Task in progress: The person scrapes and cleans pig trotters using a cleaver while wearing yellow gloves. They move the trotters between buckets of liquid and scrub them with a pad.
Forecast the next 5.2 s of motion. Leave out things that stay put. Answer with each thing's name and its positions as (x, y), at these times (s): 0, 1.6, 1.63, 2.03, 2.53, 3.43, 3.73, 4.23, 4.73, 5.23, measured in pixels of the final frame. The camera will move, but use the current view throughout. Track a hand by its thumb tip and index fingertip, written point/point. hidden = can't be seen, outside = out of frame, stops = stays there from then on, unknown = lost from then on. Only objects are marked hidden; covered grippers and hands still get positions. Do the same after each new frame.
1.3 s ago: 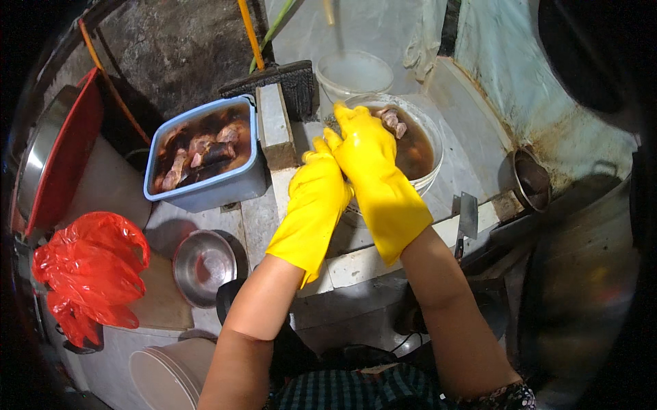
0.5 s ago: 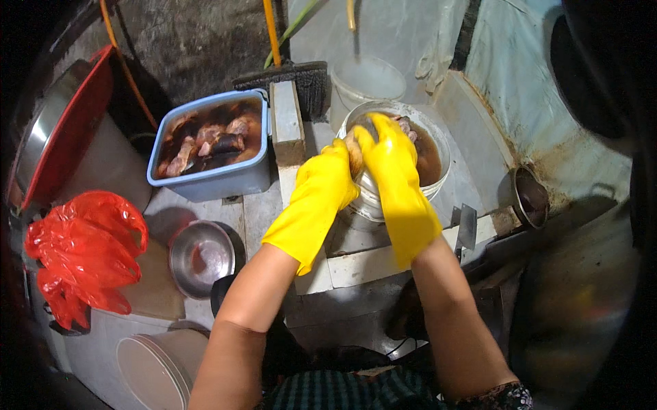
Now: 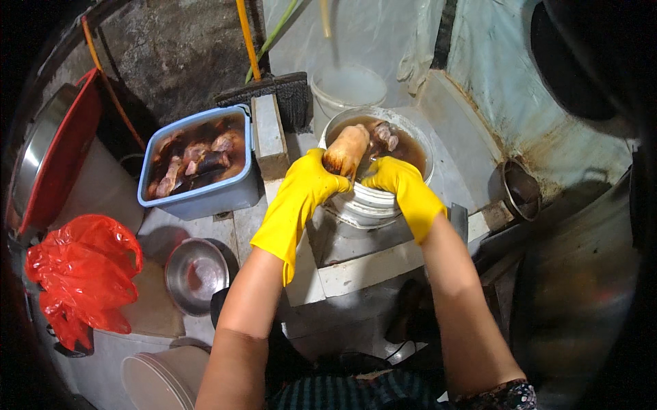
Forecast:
pig trotter: (346, 151) (349, 159) (345, 153) (353, 153) (357, 131) (354, 170) (356, 152) (345, 153) stops
steel wool scouring pad: hidden (386, 143) (386, 137) (383, 162) (357, 152) (356, 139) (407, 123) (390, 145) (360, 141) (370, 127)
left hand: (351, 186)/(330, 161) (360, 165)/(339, 141) (363, 168)/(332, 138) (350, 192)/(330, 147) (354, 188)/(335, 154) (349, 191)/(340, 151) (357, 194)/(336, 155) (356, 194)/(330, 158) (357, 189)/(334, 163) (342, 176)/(343, 147)
right hand: (376, 178)/(379, 164) (373, 139)/(380, 134) (370, 139)/(376, 134) (378, 159)/(387, 152) (349, 151)/(364, 130) (355, 140)/(368, 126) (393, 129)/(408, 124) (378, 154)/(388, 138) (351, 144)/(365, 124) (364, 131)/(377, 115)

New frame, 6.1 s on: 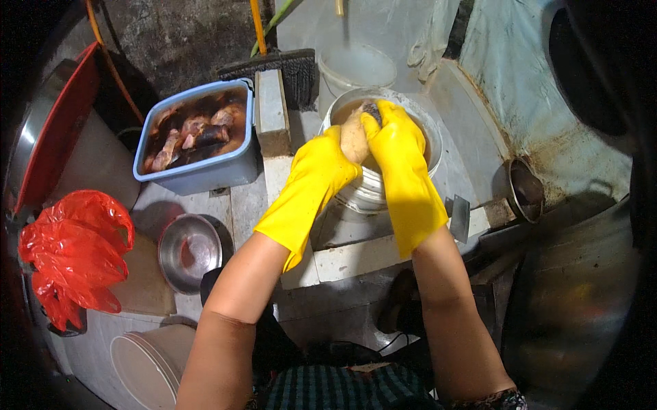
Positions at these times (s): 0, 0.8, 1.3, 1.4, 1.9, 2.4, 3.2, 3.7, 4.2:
pig trotter: (354, 138) (350, 137) (347, 136) (350, 135) (351, 136) (362, 136) (337, 150) (359, 145) (360, 147)
steel wool scouring pad: (372, 111) (335, 125) (351, 122) (354, 121) (367, 119) (384, 118) (345, 123) (357, 92) (355, 96)
left hand: (350, 169)/(334, 140) (345, 159)/(329, 132) (349, 175)/(332, 140) (353, 174)/(332, 131) (347, 171)/(332, 124) (352, 176)/(340, 127) (360, 151)/(344, 141) (361, 174)/(342, 146) (357, 174)/(343, 143)
right hand: (363, 119)/(375, 105) (348, 126)/(357, 106) (378, 162)/(383, 150) (376, 172)/(377, 159) (363, 124)/(377, 112) (379, 126)/(392, 115) (348, 134)/(356, 105) (357, 101)/(370, 87) (357, 102)/(370, 88)

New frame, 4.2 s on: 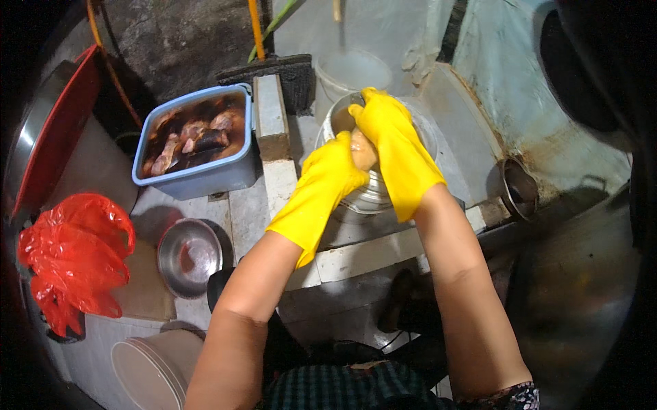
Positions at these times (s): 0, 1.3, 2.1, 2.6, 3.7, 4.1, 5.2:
pig trotter: (361, 150) (351, 151) (359, 150) (358, 136) (345, 148) (352, 138) (354, 153)
steel wool scouring pad: (356, 101) (370, 134) (364, 110) hidden (389, 122) (382, 119) (362, 111)
left hand: (359, 176)/(345, 146) (362, 172)/(343, 140) (360, 178)/(343, 138) (356, 168)/(336, 122) (357, 167)/(340, 137) (358, 158)/(325, 121) (361, 171)/(335, 125)
right hand: (358, 107)/(370, 94) (372, 135)/(374, 113) (364, 115)/(366, 99) (381, 158)/(389, 146) (384, 132)/(393, 123) (380, 162)/(387, 148) (362, 122)/(365, 103)

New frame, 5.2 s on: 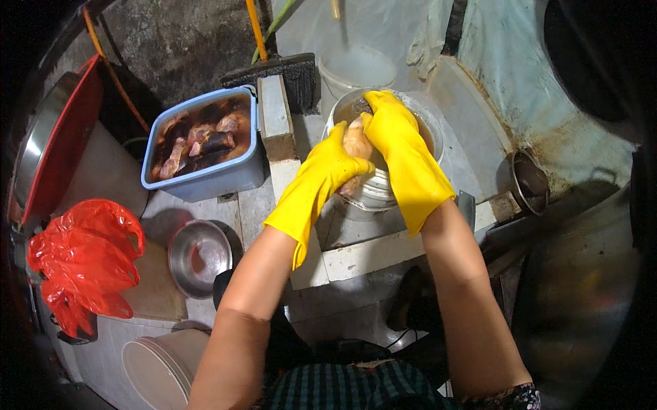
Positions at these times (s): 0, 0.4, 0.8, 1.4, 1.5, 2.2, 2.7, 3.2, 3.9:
pig trotter: (355, 150) (349, 152) (341, 146) (325, 147) (349, 147) (342, 144) (352, 150) (345, 147) (354, 143)
steel wool scouring pad: (362, 107) (358, 124) (390, 117) (347, 105) (368, 95) (385, 141) (358, 116) (344, 112) (424, 132)
left hand: (363, 168)/(335, 122) (364, 163)/(335, 122) (352, 156)/(335, 126) (342, 125)/(342, 125) (350, 124)/(349, 127) (358, 133)/(357, 122) (356, 135)/(337, 126) (350, 169)/(329, 118) (366, 167)/(333, 121)
right hand: (362, 117)/(365, 98) (358, 130)/(365, 109) (389, 119)/(399, 109) (350, 113)/(359, 95) (357, 103)/(367, 88) (388, 139)/(398, 125) (352, 126)/(359, 102) (347, 123)/(353, 104) (419, 134)/(438, 122)

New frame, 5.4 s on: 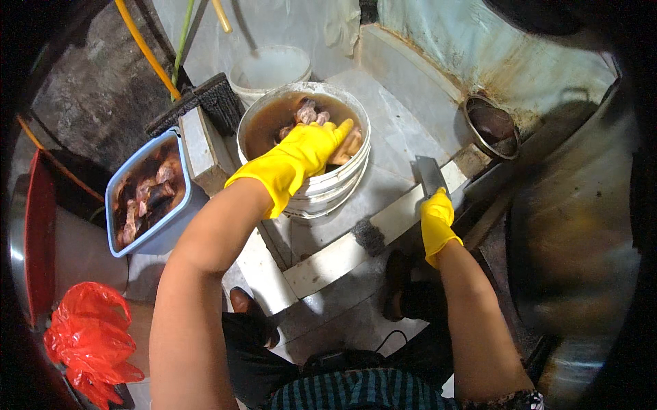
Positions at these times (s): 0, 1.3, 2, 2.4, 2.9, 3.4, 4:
pig trotter: (343, 146) (239, 219) (251, 208) (262, 206) (270, 212) (281, 209) (288, 217)
metal cleaver: (430, 178) (234, 182) (253, 167) (251, 172) (270, 153) (246, 176) (313, 142)
left hand: (336, 147)/(355, 123) (267, 252)/(231, 180) (276, 245)/(237, 184) (282, 243)/(245, 188) (287, 251)/(255, 189) (293, 259)/(266, 200) (293, 220)/(287, 185)
right hand: (434, 197)/(446, 189) (310, 231)/(316, 229) (315, 218)/(316, 211) (309, 212)/(319, 208) (322, 206)/(328, 205) (322, 206)/(315, 195) (314, 207)/(312, 196)

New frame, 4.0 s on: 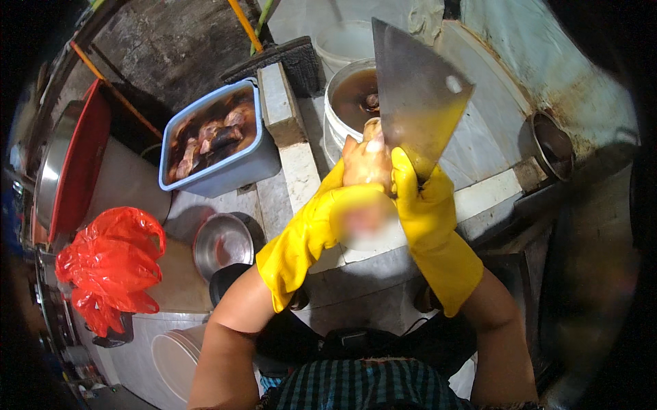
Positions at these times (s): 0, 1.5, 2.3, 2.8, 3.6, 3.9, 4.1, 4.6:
pig trotter: (365, 172) hidden (323, 159) (327, 165) (342, 146) (393, 166) (392, 172) (364, 161)
metal cleaver: (419, 100) (328, 143) (303, 150) (368, 104) (471, 111) (444, 113) (451, 101) (472, 77)
left hand: (374, 173)/(367, 145) (329, 225)/(327, 172) (332, 221)/(331, 147) (337, 188)/(327, 131) (368, 191)/(334, 143) (400, 200)/(384, 149) (401, 208)/(388, 148) (367, 214)/(366, 147)
right hand: (397, 164)/(394, 156) (383, 228)/(381, 229) (381, 223)/(382, 208) (393, 192)/(389, 193) (435, 146)/(416, 162) (417, 151)/(408, 138) (418, 146)/(408, 136) (433, 145)/(424, 144)

